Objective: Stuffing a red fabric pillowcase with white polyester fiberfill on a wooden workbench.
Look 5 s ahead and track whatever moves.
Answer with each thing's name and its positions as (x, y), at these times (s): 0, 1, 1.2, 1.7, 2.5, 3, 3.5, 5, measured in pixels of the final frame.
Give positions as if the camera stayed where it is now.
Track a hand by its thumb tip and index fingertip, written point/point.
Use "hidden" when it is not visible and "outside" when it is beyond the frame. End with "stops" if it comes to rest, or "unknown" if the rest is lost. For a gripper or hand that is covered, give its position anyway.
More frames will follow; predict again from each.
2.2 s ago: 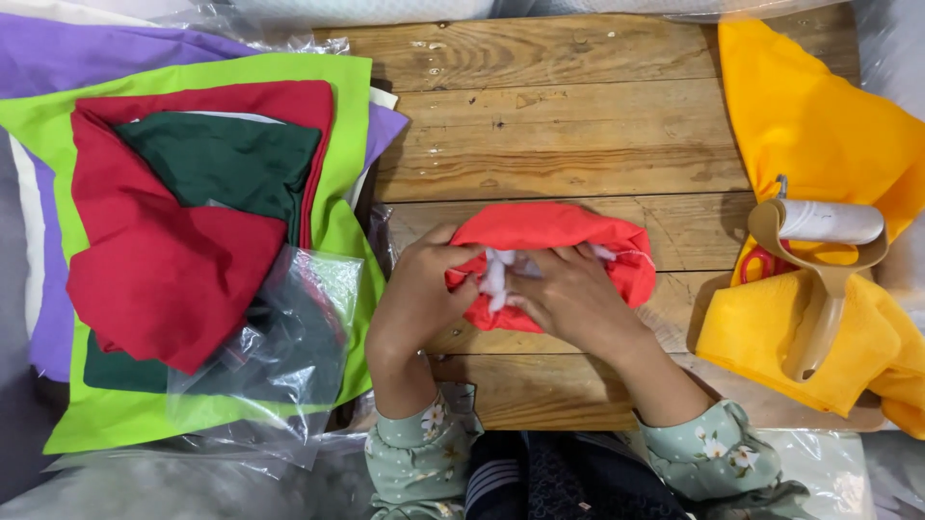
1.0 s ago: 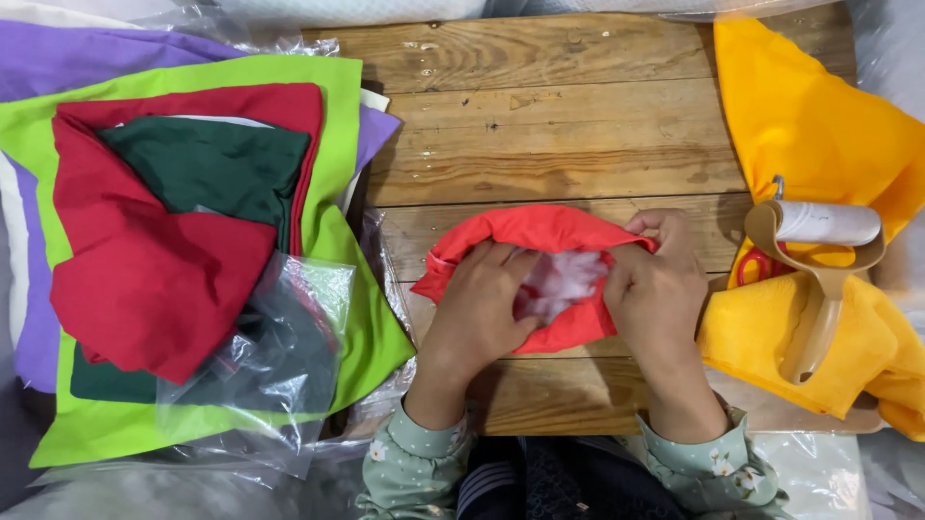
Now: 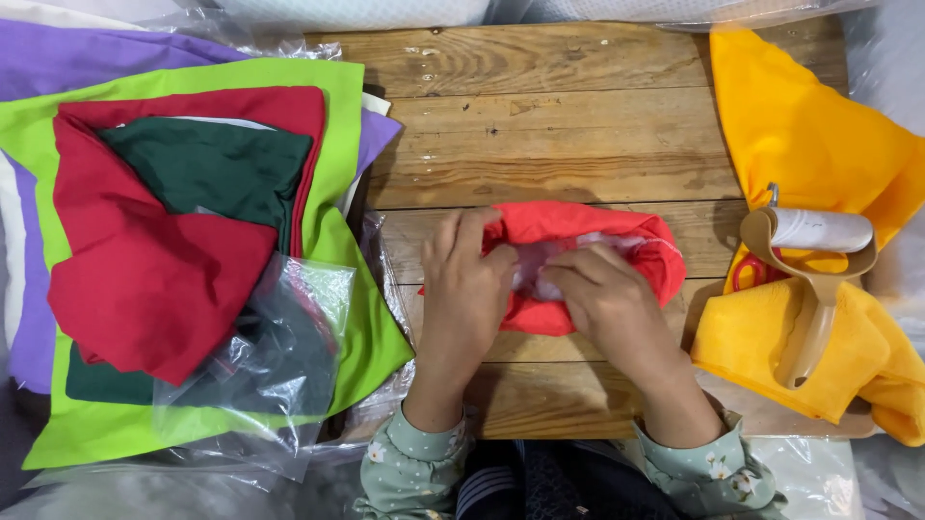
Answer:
red fabric pillowcase: (556, 267) (554, 275) (558, 278) (551, 270) (550, 273) (551, 272) (559, 268) (545, 285)
white fiberfill clump: (549, 266) (536, 280) (537, 277) (570, 275) (547, 263) (541, 266) (558, 265) (544, 331)
left hand: (517, 272)/(510, 267) (512, 278)/(510, 251) (522, 283)/(522, 253) (584, 289)/(581, 283) (616, 314)/(619, 288) (606, 308)/(617, 287) (538, 248)/(536, 262) outside
right hand: (556, 278)/(544, 279) (552, 291)/(539, 269) (548, 304)/(543, 300) (595, 261)/(583, 258) (644, 282)/(655, 257) (654, 248)/(658, 243) (574, 284)/(554, 280) (327, 453)/(324, 465)

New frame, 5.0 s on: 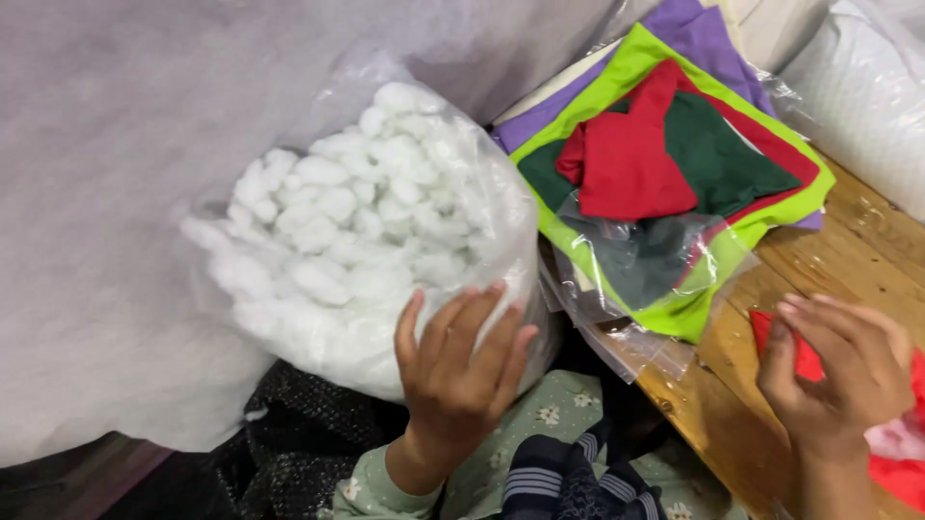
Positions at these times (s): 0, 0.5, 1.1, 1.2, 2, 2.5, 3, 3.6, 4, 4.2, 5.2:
white fiberfill clump: hidden hidden hidden hidden (448, 286) (526, 269) (791, 327) (910, 390) (924, 387) (919, 391) (875, 388)
left hand: (531, 325)/(519, 309) (510, 345)/(507, 362) (539, 367)/(511, 395) (547, 378)/(521, 395) (580, 400)/(543, 422) (575, 394)/(570, 381) (712, 427)/(694, 387) outside (885, 375)/outside (868, 367)/(904, 367) (886, 376)/(907, 365)
right hand: (791, 312)/(784, 315) (459, 330)/(400, 268) (460, 311)/(461, 308) (461, 305)/(448, 300) (485, 286)/(453, 283) (547, 262)/(537, 234) (817, 355)/(827, 306) (872, 401)/(904, 381) (919, 401)/outside outside (885, 394)/(906, 379)

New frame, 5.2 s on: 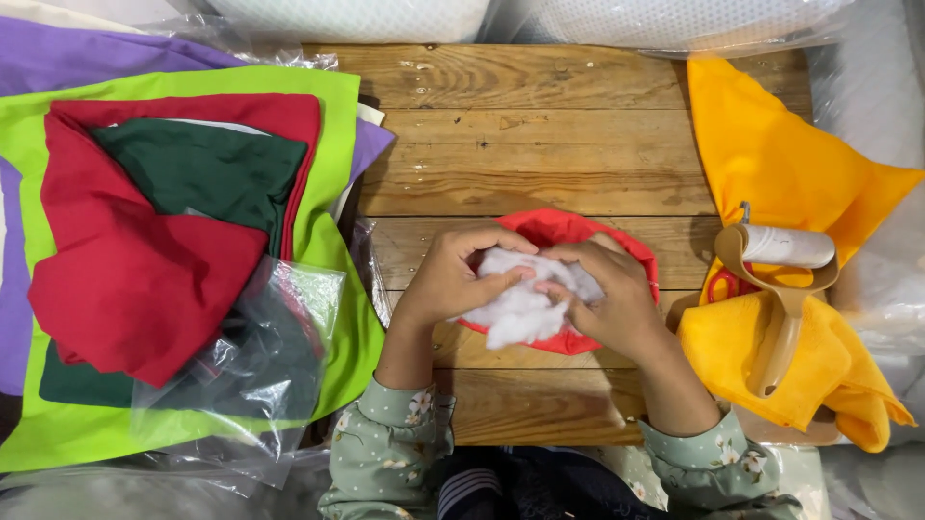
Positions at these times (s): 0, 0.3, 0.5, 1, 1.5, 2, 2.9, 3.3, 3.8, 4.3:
white fiberfill clump: (532, 293) (530, 294) (552, 287) (549, 288) (557, 278) (544, 281) (565, 272) (549, 274) (560, 263) (551, 279)
left hand: (528, 277)/(532, 253) (543, 277)/(544, 253) (556, 308)/(551, 239) (514, 275)/(534, 253) (501, 285)/(518, 225) (534, 281)/(543, 256) (498, 254)/(502, 264) (531, 265)/(542, 259) (484, 256)/(487, 245) (528, 279)/(540, 270)
right hand: (544, 285)/(546, 254) (541, 286)/(545, 269) (567, 266)/(566, 262) (581, 255)/(573, 258) (615, 248)/(625, 245) (529, 324)/(532, 261) (628, 247)/(633, 246) (559, 273)/(556, 267) (638, 236)/(638, 236) (555, 277)/(553, 254)

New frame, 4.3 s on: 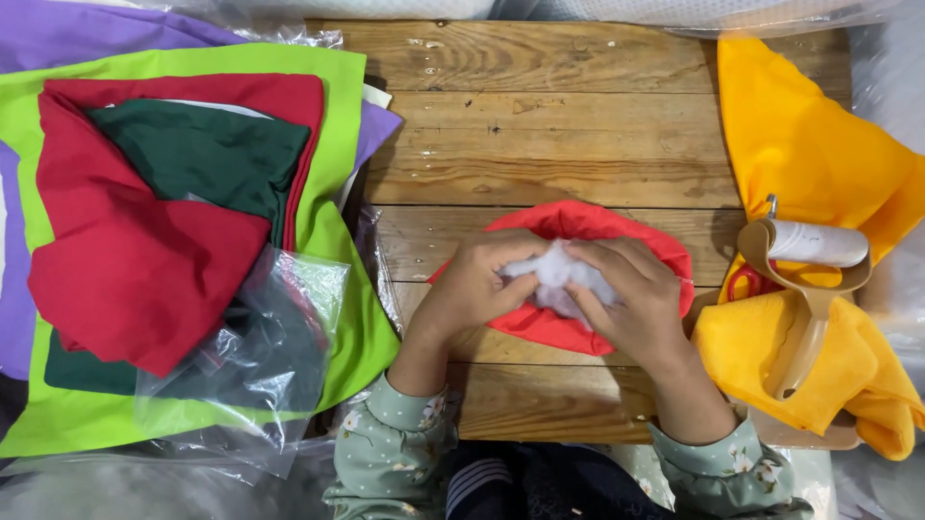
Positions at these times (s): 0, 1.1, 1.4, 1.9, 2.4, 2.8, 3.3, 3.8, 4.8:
red fabric pillowcase: (567, 274) (567, 274) (565, 273) (564, 277) (547, 280) (537, 276) (540, 274) (539, 273) (551, 277)
white fiberfill clump: (561, 276) (567, 278) (530, 273) (546, 279) (547, 275) (543, 281) (548, 277) (564, 285) (588, 281)
left hand: (537, 274)/(550, 266) (555, 291)/(562, 260) (491, 296)/(510, 246) (484, 273)/(486, 260) (485, 273)/(490, 264) (511, 259)/(490, 234) (499, 288)/(518, 266) (576, 292)/(571, 288) (585, 292)/(601, 269)
right hand: (565, 274)/(564, 250) (564, 297)/(576, 252) (529, 298)/(519, 267) (506, 298)/(505, 298) (499, 314)/(493, 310) (557, 304)/(557, 259) (587, 261)/(567, 261) (552, 274)/(569, 278) (676, 226)/(701, 206)

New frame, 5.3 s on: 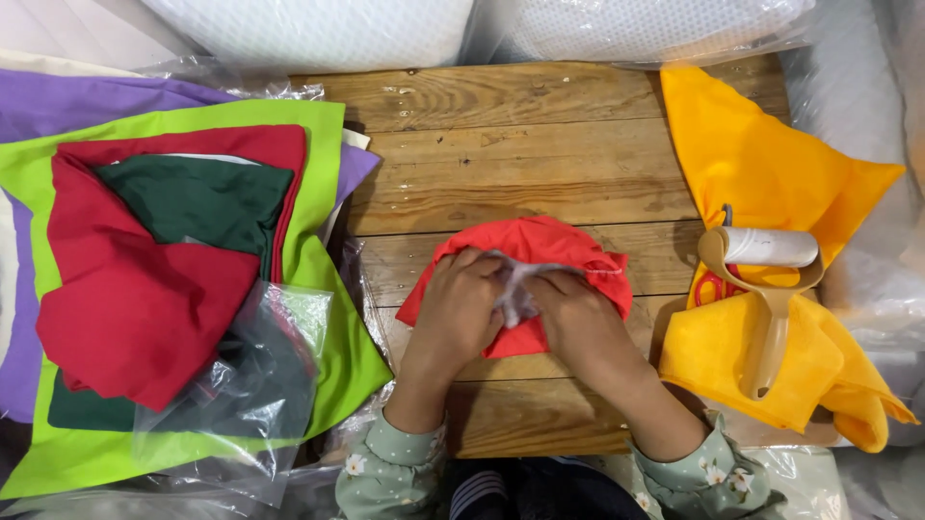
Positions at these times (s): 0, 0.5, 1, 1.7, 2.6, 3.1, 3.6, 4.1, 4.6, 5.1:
red fabric pillowcase: (520, 283) (531, 275) (541, 290) (547, 280) (523, 277) (510, 271) (527, 294) (535, 297) (534, 296) (557, 282)
white fiberfill clump: (520, 287) (534, 272) (535, 303) (527, 287) (504, 283) (522, 281) (521, 303) (526, 310) (521, 312) (549, 287)
left hand: (500, 317)/(508, 288) (515, 300)/(526, 289) (509, 307)/(508, 297) (530, 308)/(524, 282) (446, 258)/(458, 250) (497, 302)/(504, 243) (511, 301)/(525, 274) (512, 334)/(501, 317) (517, 329)/(518, 284) (494, 306)/(472, 232)
right hand: (541, 301)/(525, 289) (539, 300)/(527, 297) (546, 340)/(548, 288) (541, 314)/(534, 276) (527, 306)/(525, 295) (552, 308)/(539, 314) (530, 314)/(524, 312) (541, 322)/(527, 285) (537, 313)/(525, 273) (521, 324)/(510, 320)

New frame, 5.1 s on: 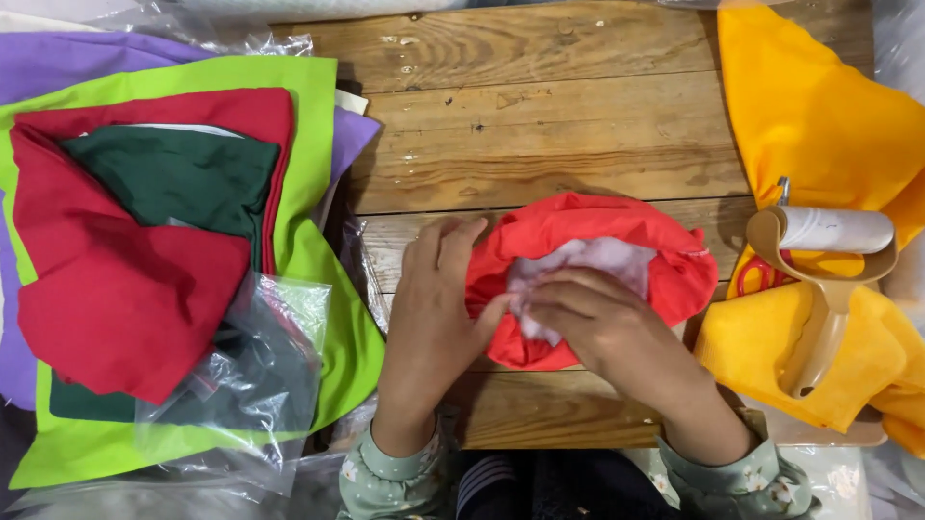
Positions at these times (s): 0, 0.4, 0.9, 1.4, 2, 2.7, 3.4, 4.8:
red fabric pillowcase: (585, 277) (579, 290) (571, 288) (561, 286) (553, 280) (563, 269) (563, 279) (554, 266)
white fiberfill clump: (575, 282) (589, 301) (550, 306) (539, 305) (545, 293) (564, 280) (565, 285) (550, 276)
left hand: (512, 302)/(488, 220) (485, 291)/(500, 278) (534, 302)/(536, 291) (525, 293)/(527, 267) (527, 303)/(527, 279) (549, 293)/(542, 238) (481, 244)/(443, 236) (453, 247)/(459, 246)
right hand: (543, 324)/(530, 318) (523, 326)/(518, 319) (561, 296)/(548, 288) (550, 292)/(546, 294) (550, 303)/(539, 274) (574, 284)/(568, 253) (658, 227)/(657, 237) (670, 235)/(646, 233)

